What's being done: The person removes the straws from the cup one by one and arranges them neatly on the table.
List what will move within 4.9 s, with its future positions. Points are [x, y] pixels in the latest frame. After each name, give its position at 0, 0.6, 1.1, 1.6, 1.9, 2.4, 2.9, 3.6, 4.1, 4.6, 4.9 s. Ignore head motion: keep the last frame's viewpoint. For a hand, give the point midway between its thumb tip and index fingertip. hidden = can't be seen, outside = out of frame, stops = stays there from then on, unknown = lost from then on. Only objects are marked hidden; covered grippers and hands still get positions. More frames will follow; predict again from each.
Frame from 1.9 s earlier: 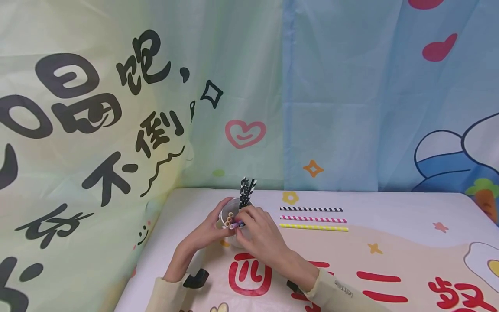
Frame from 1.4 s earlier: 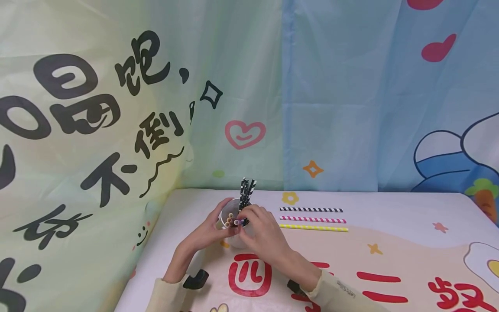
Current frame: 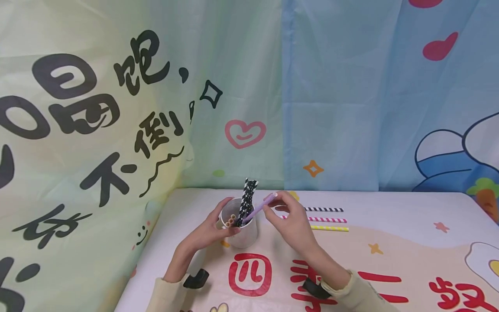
purple straw: [258, 209] [272, 202] [290, 199] [296, 210] [306, 227] [314, 239] stops
right hand: [269, 204] [284, 198] [295, 193] [291, 208] [291, 225] [299, 233] [299, 233] [299, 233] [301, 233] [299, 232] [293, 230]

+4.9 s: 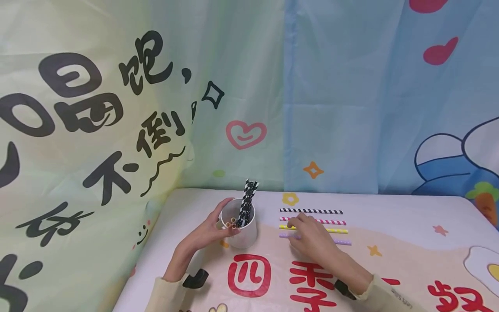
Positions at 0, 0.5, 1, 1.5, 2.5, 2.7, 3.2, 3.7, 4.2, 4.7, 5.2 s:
black and white striped straw: hidden hidden hidden hidden [234, 219] [234, 219] [239, 217] [247, 212] [261, 209] [273, 206] [287, 201]
right hand: [293, 231] [280, 228] [273, 225] [261, 222] [240, 220] [240, 220] [244, 219] [255, 212] [269, 207] [282, 205] [296, 201]

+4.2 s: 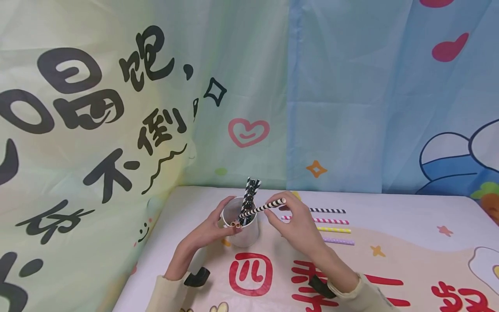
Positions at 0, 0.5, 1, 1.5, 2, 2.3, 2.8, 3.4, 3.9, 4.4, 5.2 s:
black and white striped straw: [263, 208] [275, 206] [290, 201] [302, 209] [311, 238] [316, 243] [317, 248] stops
right hand: [271, 206] [285, 204] [299, 201] [302, 205] [301, 234] [304, 239] [305, 244] [306, 245] [305, 243] [305, 241] [291, 238]

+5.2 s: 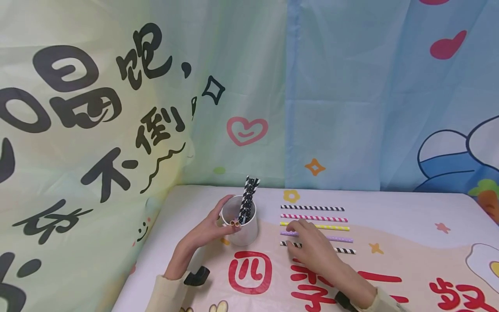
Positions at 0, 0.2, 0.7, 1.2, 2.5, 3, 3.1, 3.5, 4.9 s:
red and white striped straw: hidden hidden hidden [236, 222] [244, 216] [254, 210] [258, 208] [268, 206] [311, 242]
right hand: [290, 236] [281, 235] [258, 227] [245, 222] [251, 216] [264, 208] [268, 206] [282, 201] [297, 240]

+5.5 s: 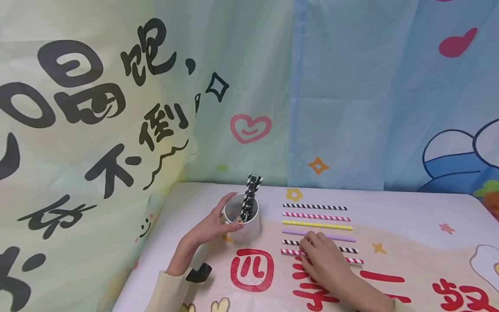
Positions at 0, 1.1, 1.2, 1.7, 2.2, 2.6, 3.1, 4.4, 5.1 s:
orange and white striped straw: [239, 220] [239, 220] [239, 220] [239, 220] [239, 220] [239, 220] [239, 220] [240, 220] [250, 209]
right hand: [303, 252] [303, 249] [303, 249] [299, 243] [287, 230] [274, 223] [258, 219] [245, 220] [261, 207]

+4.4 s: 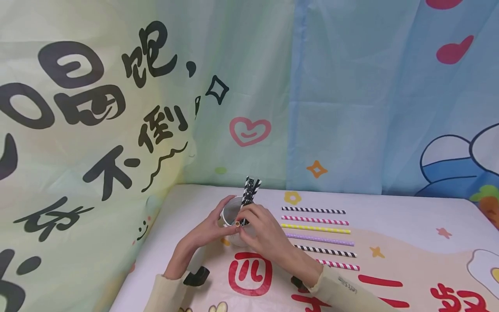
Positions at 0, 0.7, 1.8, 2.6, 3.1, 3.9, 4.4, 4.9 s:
orange and white striped straw: [239, 223] [249, 212] [296, 194] [312, 253] [321, 277] stops
right hand: [244, 223] [260, 210] [308, 189] [300, 251] [302, 269] [304, 267] [305, 265] [292, 245]

